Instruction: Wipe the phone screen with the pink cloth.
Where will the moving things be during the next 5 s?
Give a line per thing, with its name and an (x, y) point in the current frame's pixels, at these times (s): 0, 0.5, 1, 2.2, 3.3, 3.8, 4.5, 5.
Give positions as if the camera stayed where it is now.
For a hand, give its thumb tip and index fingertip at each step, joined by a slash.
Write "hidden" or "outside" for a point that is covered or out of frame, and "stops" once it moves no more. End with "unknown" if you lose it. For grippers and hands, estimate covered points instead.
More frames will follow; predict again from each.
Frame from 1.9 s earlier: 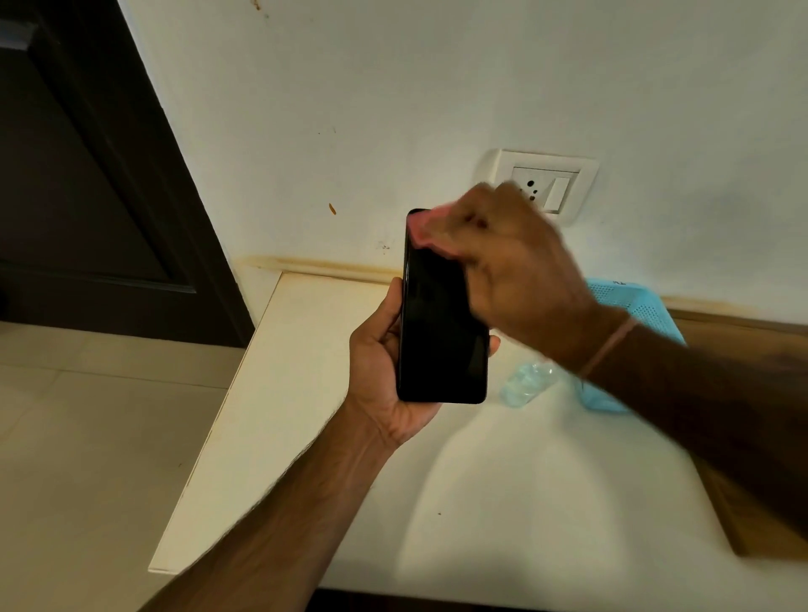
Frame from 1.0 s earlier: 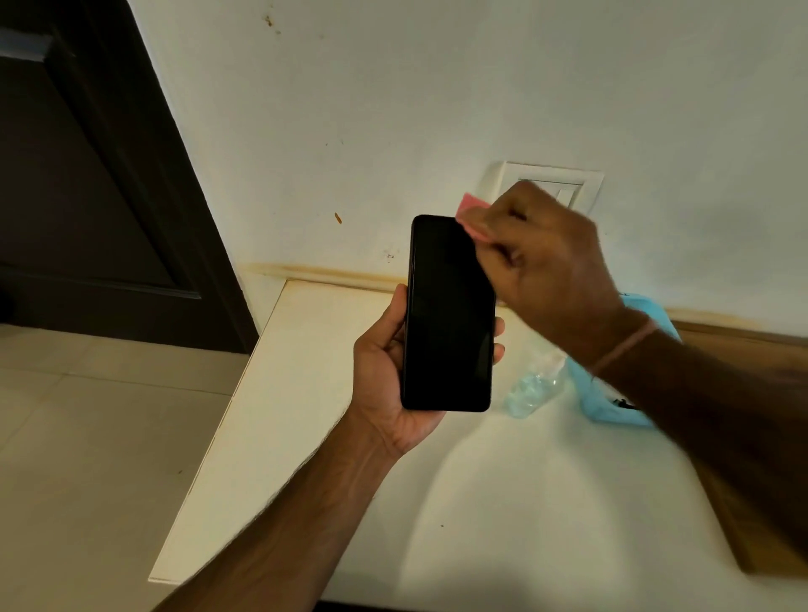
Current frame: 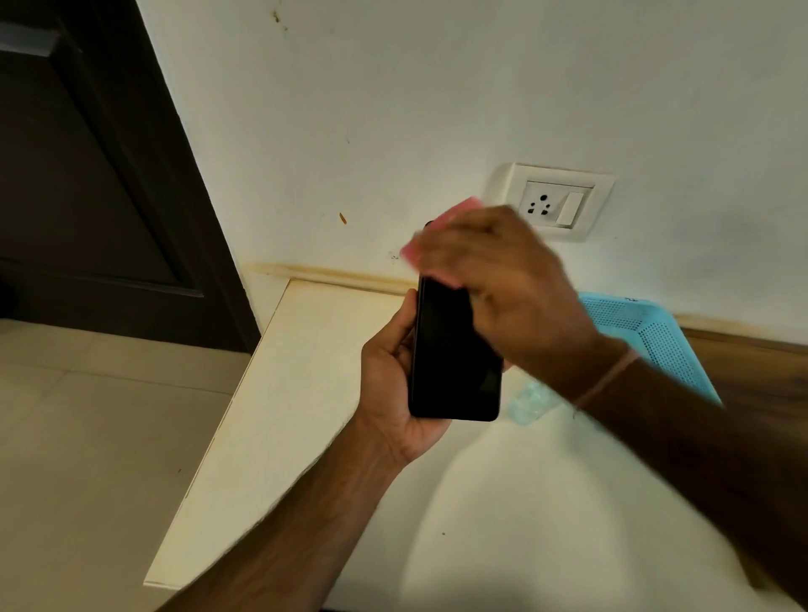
black smartphone: (457, 323) (455, 316) (440, 312) (440, 305) (424, 302) (439, 308) (437, 307) (442, 320)
pink cloth: (442, 230) (462, 223) (419, 306) (448, 315) (443, 350) (478, 342) (445, 337) (454, 310)
left hand: (425, 303)/(465, 301) (416, 298)/(463, 292) (408, 295)/(453, 295) (408, 290)/(459, 290) (396, 288)/(453, 287) (406, 292)/(464, 291) (408, 293)/(465, 295) (414, 304)/(470, 298)
right hand: (468, 258)/(423, 247) (489, 240)/(453, 237) (447, 326)/(419, 325) (485, 324)/(457, 317) (454, 372)/(455, 342) (470, 360)/(473, 329) (472, 346)/(451, 325) (432, 354)/(443, 294)

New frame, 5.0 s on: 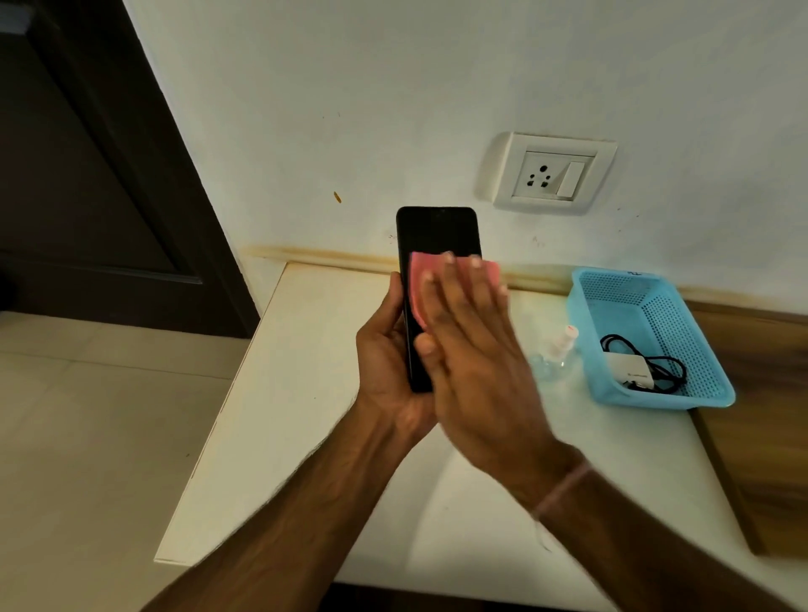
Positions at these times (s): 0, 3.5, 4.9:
pink cloth: (452, 284) hidden (471, 359)
left hand: (411, 279)/(469, 273) (412, 277)/(450, 268) unknown
right hand: (431, 329)/(440, 268) (385, 173)/(439, 123) (362, 362)/(408, 289)

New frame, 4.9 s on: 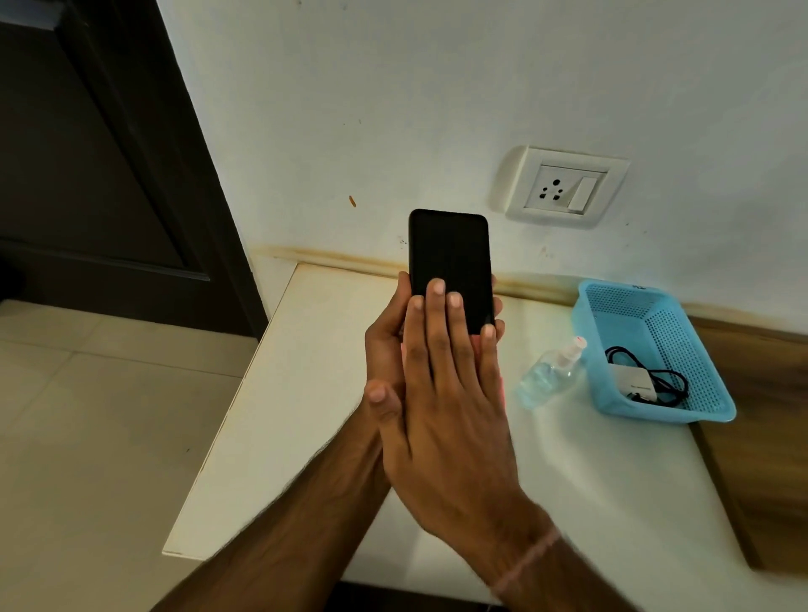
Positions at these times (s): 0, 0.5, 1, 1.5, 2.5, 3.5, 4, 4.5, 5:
black smartphone: hidden (455, 308) (443, 286) (450, 285) (436, 286) (448, 292) (447, 293) (446, 299) (452, 300)
pink cloth: (486, 366) (457, 195) (460, 309) (440, 343) (461, 373) (430, 394) (424, 371) (417, 371) (451, 320)
right hand: (381, 365)/(426, 295) (398, 173)/(447, 127) (374, 385)/(416, 293) (471, 374)/(426, 322) (489, 390)/(455, 361) (440, 418)/(428, 383) (436, 408)/(431, 371) (424, 396)/(418, 361) (453, 331)/(437, 293)

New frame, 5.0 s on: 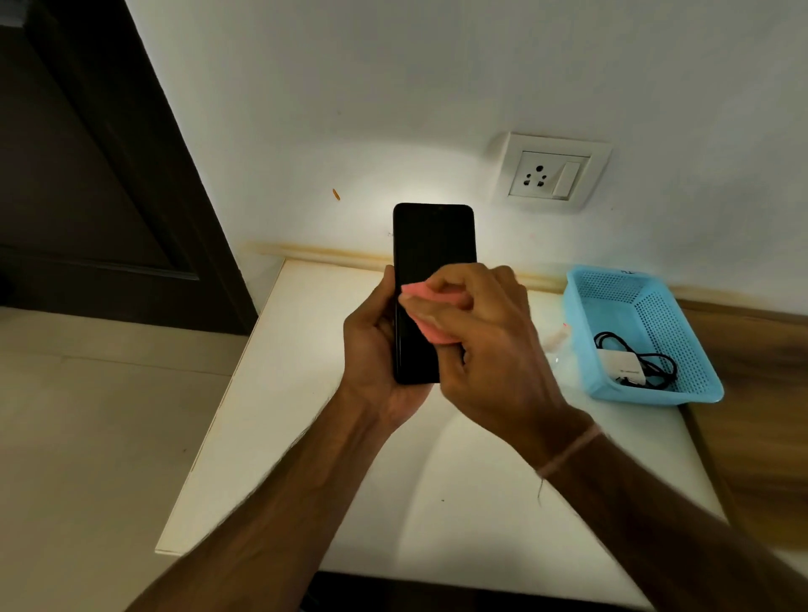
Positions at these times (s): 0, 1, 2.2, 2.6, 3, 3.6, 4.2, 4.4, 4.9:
pink cloth: (434, 310) (433, 284) (431, 300) (453, 260) (429, 325) (447, 259) (416, 296) (414, 322) (433, 259)
right hand: (437, 321)/(419, 283) (426, 296)/(420, 249) (439, 303)/(426, 267) (461, 270)/(445, 228) (440, 323)/(428, 277) (455, 269)/(453, 227) (402, 306)/(392, 265) (409, 320)/(410, 282) (434, 268)/(425, 234)

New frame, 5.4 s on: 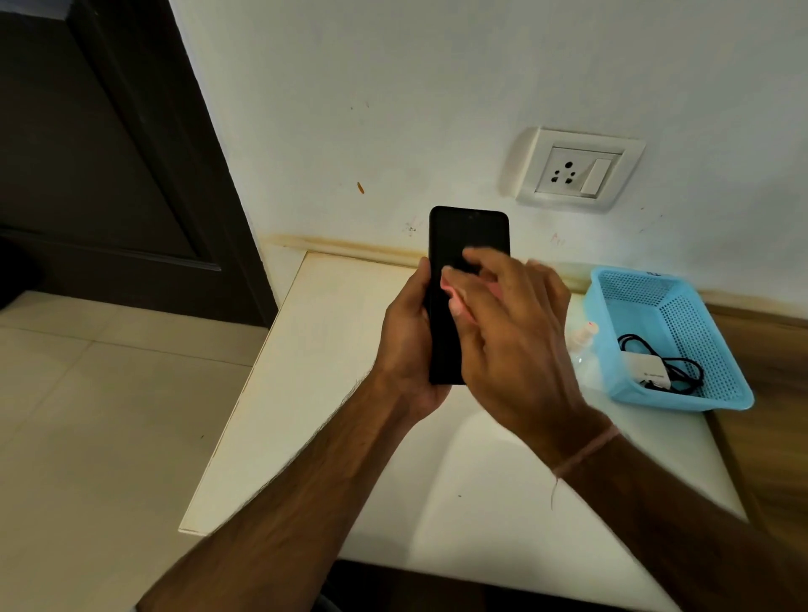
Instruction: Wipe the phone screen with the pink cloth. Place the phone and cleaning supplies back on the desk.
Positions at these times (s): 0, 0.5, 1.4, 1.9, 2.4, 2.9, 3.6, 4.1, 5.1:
black smartphone: (470, 293) (473, 306) (470, 314) (466, 312) (459, 311) (456, 308) (463, 310) stops
pink cloth: (460, 293) (461, 247) (480, 395) (463, 356) (470, 240) (462, 400) (720, 321) (595, 275) (551, 314)
left hand: (427, 267)/(478, 271) (441, 272)/(490, 274) (438, 286)/(492, 297) (433, 289)/(488, 302) (421, 283)/(469, 278) (421, 278)/(483, 285) (427, 281)/(485, 274) stops
right hand: (463, 290)/(457, 261) (472, 259)/(460, 223) (466, 401)/(461, 363) (437, 395)/(440, 331) (446, 264)/(455, 211) (451, 438)/(444, 370) (741, 304)/(725, 305) (604, 280)/(602, 264) (582, 325)/(554, 300)

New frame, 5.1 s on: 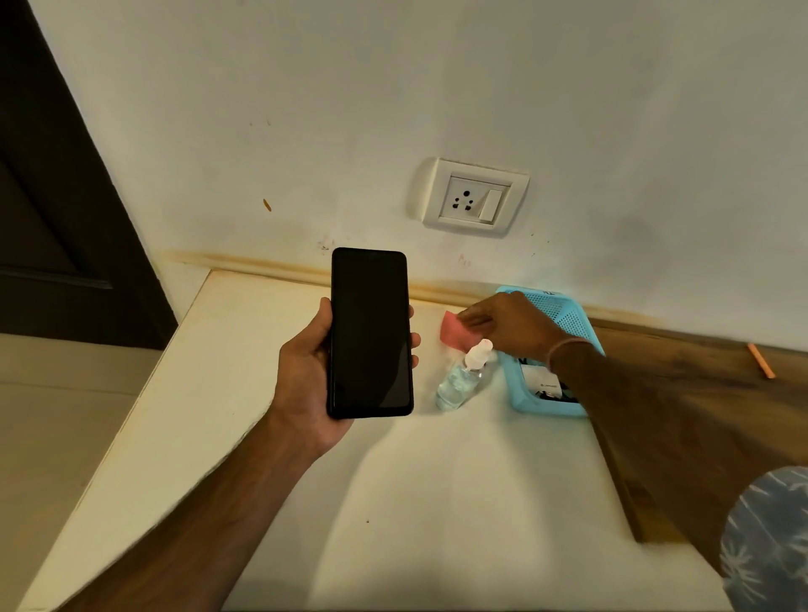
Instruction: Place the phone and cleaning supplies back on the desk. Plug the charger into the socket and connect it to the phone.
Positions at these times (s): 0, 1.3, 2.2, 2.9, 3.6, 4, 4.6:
black smartphone: (370, 332) (337, 387) (372, 411) stops
small clear spray bottle: (463, 377) (441, 399) (469, 381) stops
white charger with black cable: (542, 381) (542, 381) (542, 381) (542, 381) (534, 378) (541, 374) (576, 264)
left hand: (333, 302)/(391, 301) (304, 365)/(330, 371) (338, 382)/(352, 389) (339, 383)/(337, 382) (344, 415)/(328, 386) (346, 416)/(330, 386) (376, 343)/(370, 329)
right hand: (486, 342)/(462, 319) (439, 416)/(436, 380) (405, 436)/(412, 411) (400, 437)/(405, 415) (529, 382)/(553, 381) (536, 389)/(554, 364) (589, 273)/(594, 271)

